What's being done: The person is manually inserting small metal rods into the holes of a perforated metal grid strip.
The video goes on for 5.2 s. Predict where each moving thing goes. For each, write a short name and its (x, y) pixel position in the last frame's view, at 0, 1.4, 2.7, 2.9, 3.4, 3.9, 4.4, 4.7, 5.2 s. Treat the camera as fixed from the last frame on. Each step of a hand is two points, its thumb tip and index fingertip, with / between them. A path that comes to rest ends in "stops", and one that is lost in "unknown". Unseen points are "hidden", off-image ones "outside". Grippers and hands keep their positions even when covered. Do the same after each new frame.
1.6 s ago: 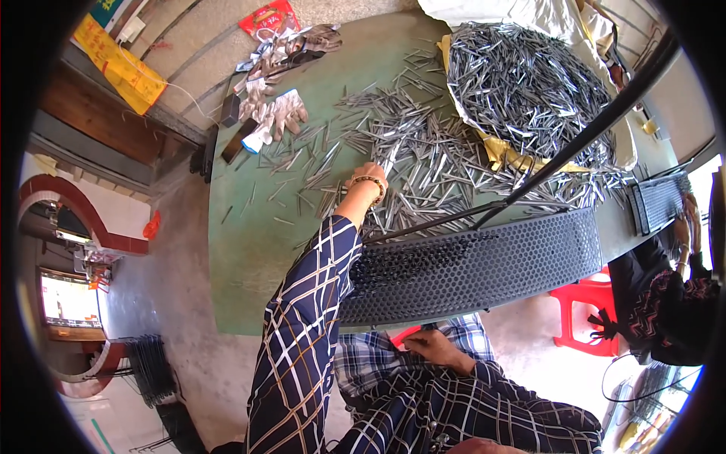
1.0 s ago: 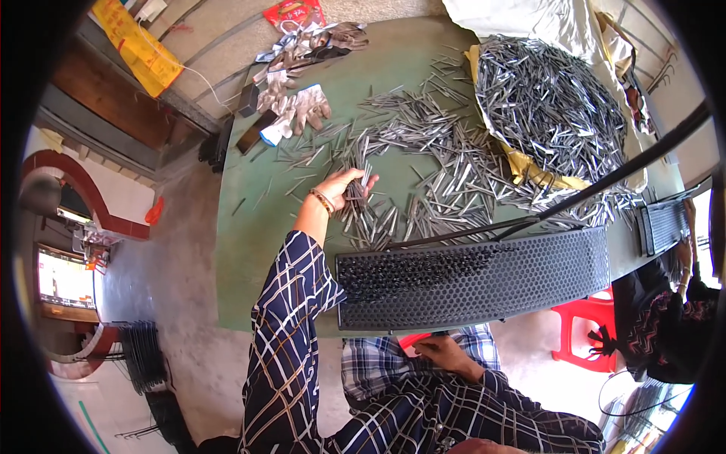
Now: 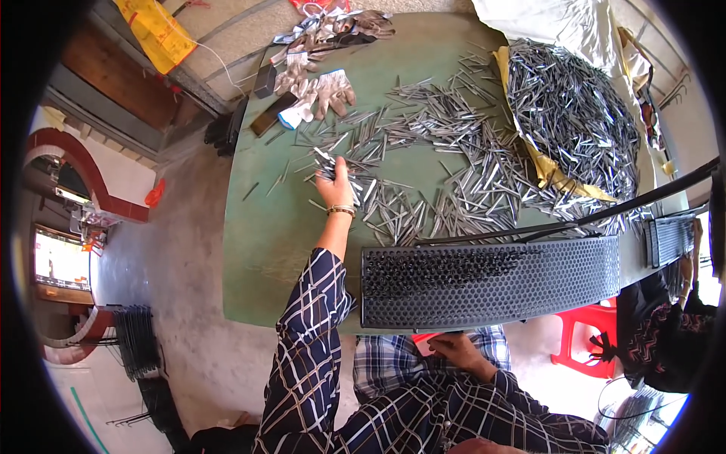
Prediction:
bundle of metal rods: (336, 173) (349, 175) (412, 335) (430, 350) (417, 343) (418, 344) (418, 346) stops
left hand: (340, 158)/(338, 165) (369, 166)/(350, 161) (427, 330)/(429, 325) (446, 349)/(450, 346) (431, 345)/(439, 329) (431, 346)/(437, 333) (431, 348)/(438, 337) stops
right hand: (433, 346)/(430, 343) (433, 345)/(430, 343) (448, 310)/(436, 308) (440, 327)/(434, 325) (449, 306)/(446, 302) (446, 276)/(448, 267) (443, 283)/(445, 272) (439, 289)/(440, 279) (441, 290)/(441, 280)

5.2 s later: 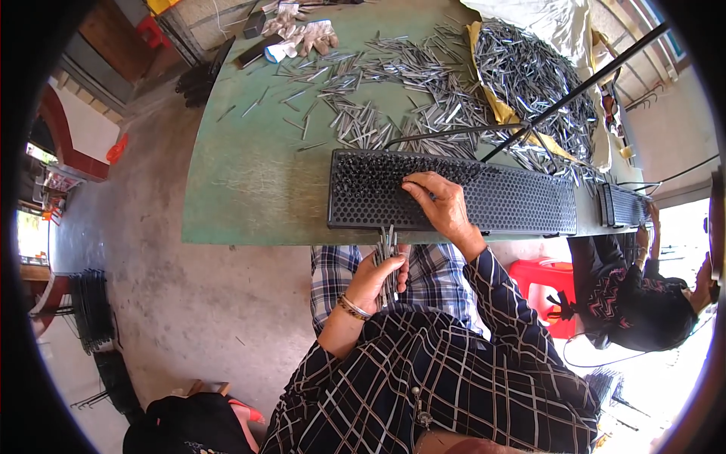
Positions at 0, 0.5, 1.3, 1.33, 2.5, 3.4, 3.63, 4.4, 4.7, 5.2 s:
right hand: (408, 188)/(408, 179) (410, 189)/(410, 179) (414, 185)/(415, 176) (414, 186)/(415, 176) (408, 191)/(410, 180) (422, 185)/(422, 175) (407, 221)/(404, 220) (395, 186)/(394, 173) (390, 198)/(391, 183) (400, 205)/(399, 207)

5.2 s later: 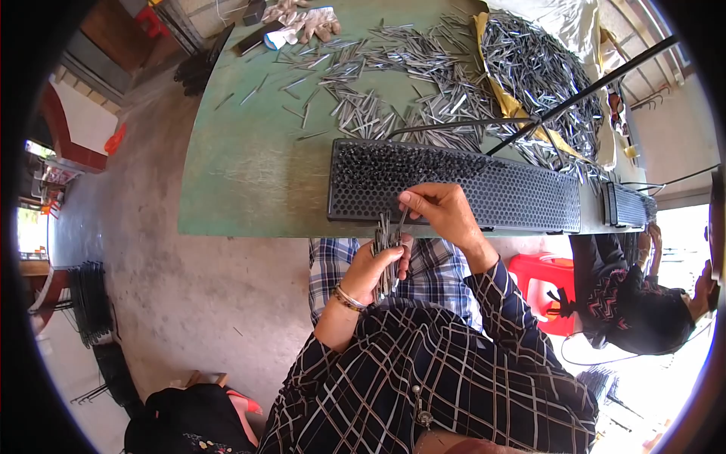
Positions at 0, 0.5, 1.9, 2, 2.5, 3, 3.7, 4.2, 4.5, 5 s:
bundle of metal rods: (386, 250) (384, 252) (392, 253) (392, 254) (393, 256) (391, 256) (388, 255) (382, 254) (366, 246) (353, 250)
left hand: (400, 250)/(409, 241) (398, 250)/(404, 241) (406, 251)/(413, 245) (405, 253)/(413, 245) (405, 255)/(413, 245) (406, 256)/(414, 245) (401, 250)/(407, 240) (397, 252)/(404, 241) (383, 241)/(393, 240) (368, 245)/(374, 238)
right hand: (405, 198)/(403, 200) (394, 182)/(395, 170) (409, 180)/(411, 170) (408, 182)/(410, 172) (409, 186)/(410, 174) (409, 186)/(409, 174) (406, 188)/(404, 179) (401, 193)/(399, 178) (380, 228)/(383, 225) (360, 180)/(357, 168)

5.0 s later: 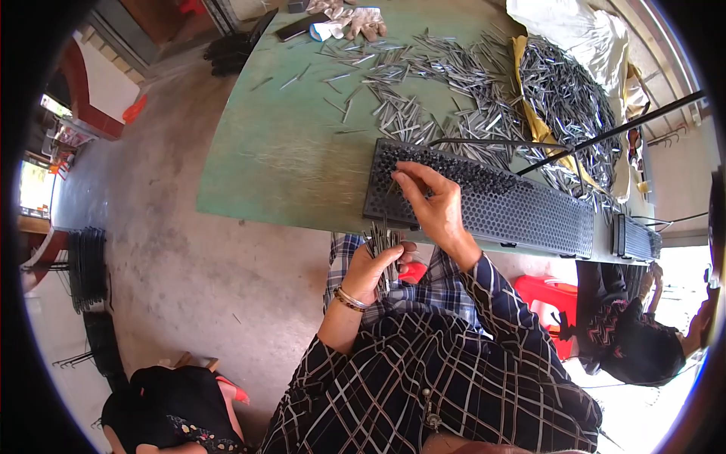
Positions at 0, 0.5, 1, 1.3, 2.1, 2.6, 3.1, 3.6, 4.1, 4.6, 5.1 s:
bundle of metal rods: (382, 250) (339, 215) (319, 202) (333, 230) (369, 251) (377, 253) (380, 254) (386, 256) (387, 254) (390, 259) (394, 260)
single metal rod: hidden hidden hidden (346, 210) (336, 201) stops
left hand: (398, 246)/(404, 240) (357, 211)/(354, 204) (320, 181)/(321, 172) (331, 208)/(339, 197) (380, 243)/(381, 233) (394, 252)/(395, 239) (396, 253)/(398, 239) (405, 258)/(409, 248) (404, 253)/(407, 243) (406, 259)/(409, 248) (411, 260)/(415, 250)
right hand: (401, 181)/(400, 170) (382, 191)/(381, 180) (357, 192)/(355, 175) (355, 200)/(357, 190) (390, 185)/(393, 170) (378, 189)/(378, 179) (384, 192)/(380, 181) (379, 225)/(379, 224) (389, 187)/(390, 177) (383, 196)/(384, 184) (398, 189)/(403, 187)

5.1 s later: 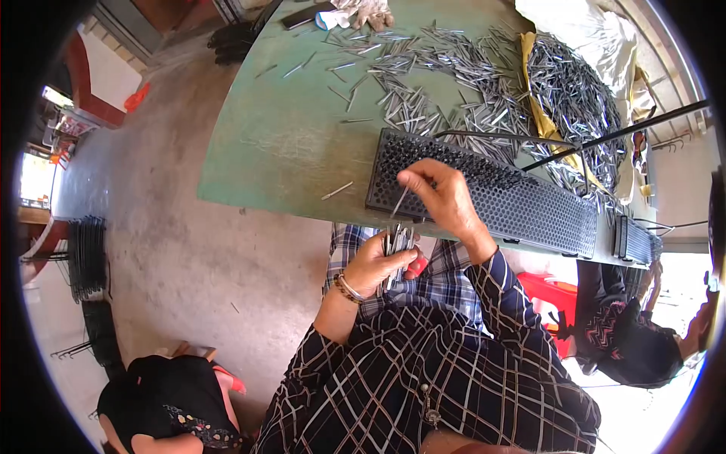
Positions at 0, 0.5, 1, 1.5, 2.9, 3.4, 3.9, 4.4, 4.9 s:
bundle of metal rods: (396, 252) (398, 254) (397, 251) (399, 251) (399, 246) (402, 243) (393, 242) (398, 245) (328, 192)
left hand: (414, 253)/(418, 242) (416, 254)/(422, 244) (417, 251)/(421, 241) (414, 250)/(419, 237) (413, 243)/(415, 229) (415, 246)/(417, 229) (407, 233)/(408, 223) (411, 237)/(413, 227) (333, 172)/(329, 164)
right hand: (403, 180)/(408, 179) (390, 173)/(395, 166) (394, 225)/(392, 216) (408, 174)/(409, 162) (411, 170)/(408, 159) (403, 201)/(403, 189) (427, 177)/(424, 173) (430, 174)/(429, 168) (430, 173)/(429, 166)

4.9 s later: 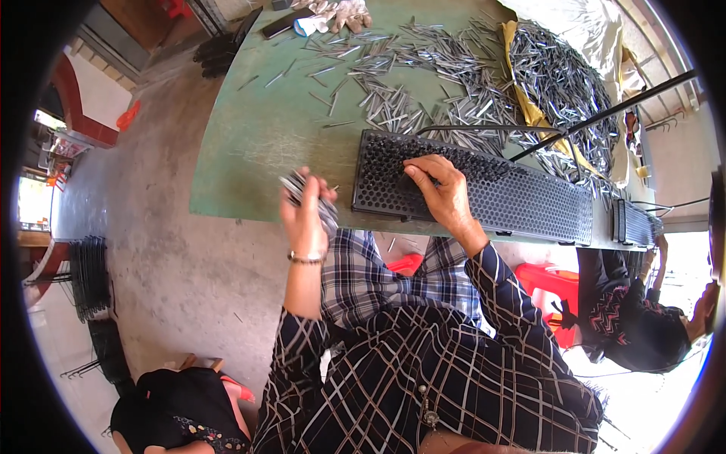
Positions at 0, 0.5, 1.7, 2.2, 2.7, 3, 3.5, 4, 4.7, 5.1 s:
bundle of metal rods: (310, 200) (311, 162) (381, 243) (392, 240) (396, 240) (392, 242) (394, 238) (395, 243) stops
left hand: (313, 179)/(309, 171) (324, 157)/(310, 142) (393, 241)/(393, 231) (403, 239)/(406, 230) (407, 234)/(411, 228) (404, 238)/(408, 234) (407, 235)/(410, 230) (410, 240)/(413, 236) (412, 248)/(416, 240) (414, 248)/(417, 241)
right hand: (410, 172)/(409, 165) (409, 180)/(409, 171) (401, 202)/(403, 190) (408, 216)/(407, 215) (413, 176)/(416, 164) (405, 187)/(405, 172) (407, 219)/(406, 215) (424, 173)/(427, 164) (426, 181)/(430, 170) (421, 185)/(424, 173)

